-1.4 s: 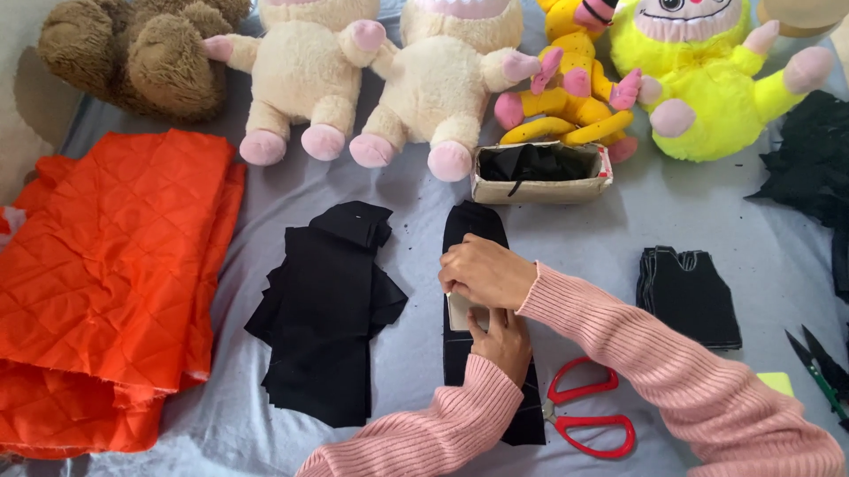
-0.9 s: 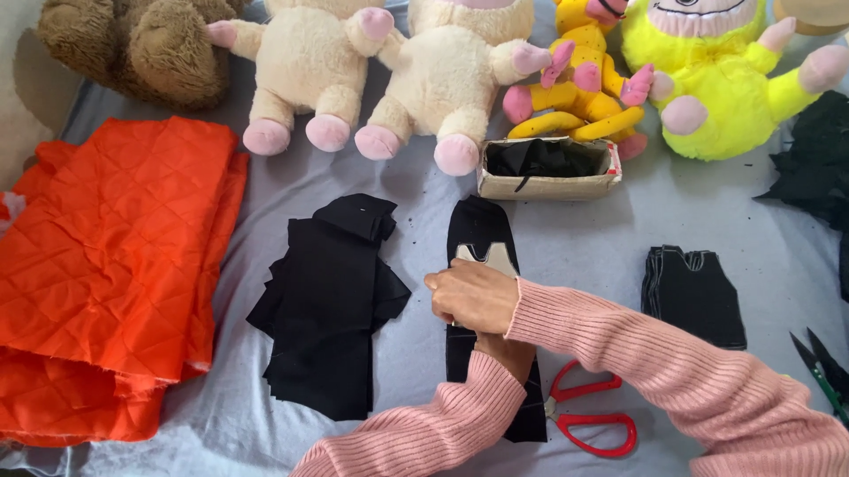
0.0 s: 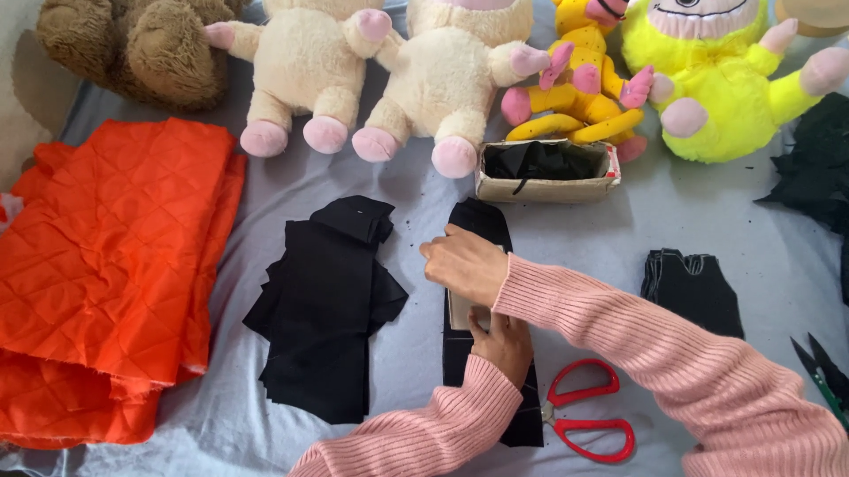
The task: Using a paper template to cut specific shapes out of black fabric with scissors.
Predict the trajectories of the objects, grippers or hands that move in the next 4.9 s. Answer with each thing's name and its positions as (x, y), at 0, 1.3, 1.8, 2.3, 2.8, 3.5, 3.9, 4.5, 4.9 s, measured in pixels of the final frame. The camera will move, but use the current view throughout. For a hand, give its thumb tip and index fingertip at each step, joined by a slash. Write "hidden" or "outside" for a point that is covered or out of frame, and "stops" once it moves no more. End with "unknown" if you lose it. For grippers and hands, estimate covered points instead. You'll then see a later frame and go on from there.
small pale chalk piece: hidden hidden (440, 300) (441, 308) (441, 317) (468, 331) (455, 327) (495, 312) (522, 301)
left hand: (511, 323)/(512, 304) (516, 328)/(518, 302) (519, 320)/(516, 298) (524, 324)/(522, 319) (522, 322)/(521, 315) (463, 309)/(477, 277) (460, 305)/(477, 277) (459, 305)/(478, 267) (463, 300)/(462, 248)
right hand: (449, 268)/(457, 282) (450, 303)/(461, 316) (444, 299)/(444, 298) (454, 316)/(458, 320) (442, 315)/(450, 317) (470, 334)/(477, 334) (458, 325)/(467, 329) (454, 317)/(468, 323) (452, 322)/(464, 329)

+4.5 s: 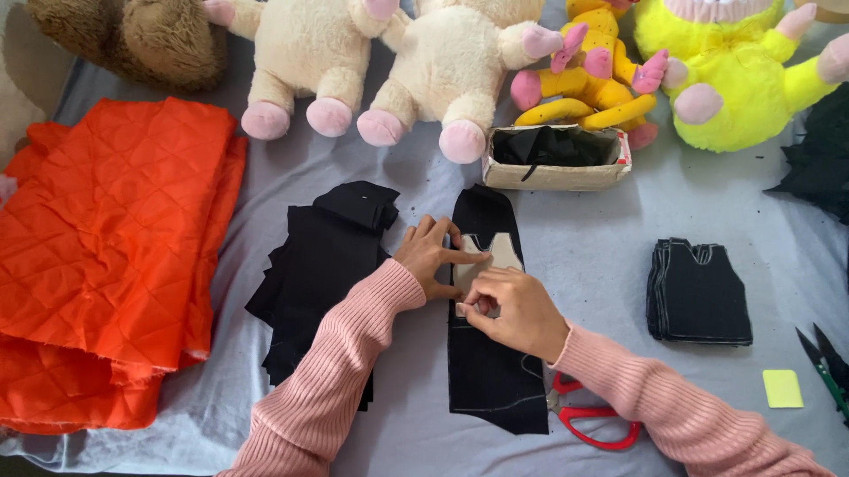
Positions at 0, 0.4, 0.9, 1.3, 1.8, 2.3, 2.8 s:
beige paper template: (487, 269) (487, 269) (486, 278) (485, 279) (435, 232) (411, 219) (411, 219)
small pale chalk piece: (501, 302) (529, 292) (564, 278) (564, 278) (564, 278) (564, 278) hidden
red-handled scissors: (576, 408) (576, 408) (576, 408) (576, 408) (571, 392) (632, 327) (619, 250)
black fabric strip with chalk outlines: (488, 329) (488, 329) (488, 329) (488, 329) (488, 329) (511, 308) (564, 299)
left hand: (465, 295)/(485, 257) (469, 290)/(469, 238) (463, 323)/(463, 239) (461, 323)/(457, 238) (426, 227)/(418, 195) (482, 230)/(473, 225) (495, 221)/(491, 196)
right hand: (461, 307)/(476, 313) (459, 312)/(471, 319) (562, 323)/(573, 306) (587, 421)/(582, 376) (597, 390)/(580, 372) (635, 348)/(639, 313) (567, 288)/(568, 251)

